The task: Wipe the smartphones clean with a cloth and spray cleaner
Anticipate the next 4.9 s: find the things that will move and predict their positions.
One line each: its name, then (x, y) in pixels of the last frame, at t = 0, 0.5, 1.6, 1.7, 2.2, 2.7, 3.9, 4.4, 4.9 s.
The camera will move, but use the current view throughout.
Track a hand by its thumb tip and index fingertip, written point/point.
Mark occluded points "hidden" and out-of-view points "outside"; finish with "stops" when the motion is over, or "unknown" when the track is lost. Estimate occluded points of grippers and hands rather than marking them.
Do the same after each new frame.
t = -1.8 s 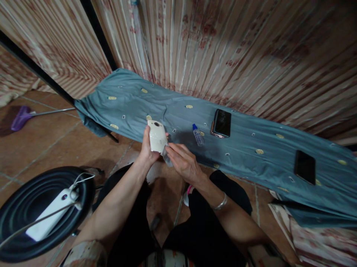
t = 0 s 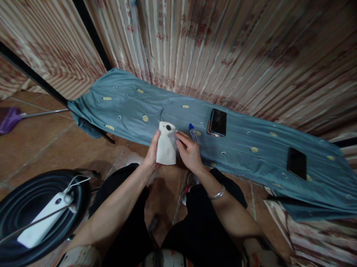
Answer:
white smartphone: (166, 144) (170, 147) (172, 150) (171, 149) (165, 142) (164, 140) (169, 145) (172, 145) (175, 142)
small grey cleaning cloth: (174, 138) (175, 133) (173, 130) (171, 131) (160, 147) (157, 153) (176, 134) (181, 128) (183, 130)
left hand: (160, 130)/(173, 130) (166, 134)/(177, 135) (168, 136)/(179, 135) (167, 136)/(177, 133) (155, 130)/(171, 136) (153, 129)/(173, 136) (161, 131)/(175, 133) (165, 131)/(182, 138) (172, 129)/(183, 138)
right hand: (177, 141)/(172, 133) (179, 137)/(173, 129) (179, 136)/(171, 127) (176, 138)/(169, 129) (166, 153)/(155, 145) (159, 159)/(153, 154) (180, 138)/(173, 131) (183, 131)/(178, 128) (185, 130)/(180, 126)

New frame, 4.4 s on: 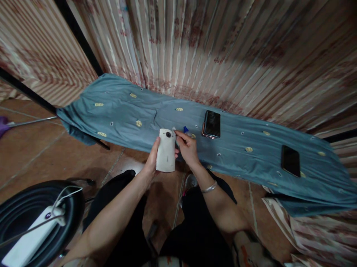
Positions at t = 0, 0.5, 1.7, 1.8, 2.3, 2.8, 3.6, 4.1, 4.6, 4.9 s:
white smartphone: (166, 150) (169, 147) (173, 146) (173, 145) (177, 143) (175, 133) (184, 129) (205, 127) (214, 124) (214, 122)
small grey cleaning cloth: (175, 132) (177, 134) (186, 144) (185, 143) (187, 125) (184, 132) (193, 152) (208, 147) (214, 142) (214, 141)
left hand: (159, 136)/(177, 142) (166, 134)/(177, 142) (169, 137)/(171, 134) (168, 138)/(172, 135) (172, 138)/(173, 133) (169, 131)/(171, 126) (180, 127)/(180, 123) (200, 128)/(202, 123) (206, 134)/(207, 128) (207, 135)/(209, 127)
right hand: (177, 136)/(172, 132) (179, 135)/(174, 131) (183, 133)/(182, 137) (182, 133)/(182, 137) (186, 132)/(182, 126) (185, 138)/(179, 131) (192, 141)/(190, 146) (211, 138)/(208, 141) (218, 134)/(216, 136) (218, 132)/(216, 137)

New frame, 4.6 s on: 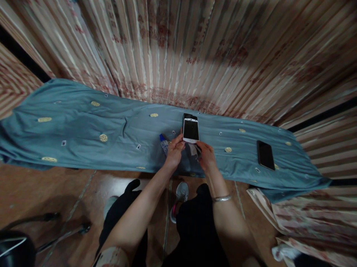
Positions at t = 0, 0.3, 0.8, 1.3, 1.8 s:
small grey cleaning cloth: (194, 150) (193, 148) (193, 149) (191, 146) (147, 142)
left hand: (184, 142)/(185, 135) (185, 142)/(187, 133) (188, 146)/(188, 134) (188, 144)/(187, 132) (144, 141)/(143, 136)
right hand: (196, 141)/(195, 143) (196, 138)/(195, 143) (194, 136)/(193, 142) (193, 136)/(191, 140) (149, 135)/(145, 135)

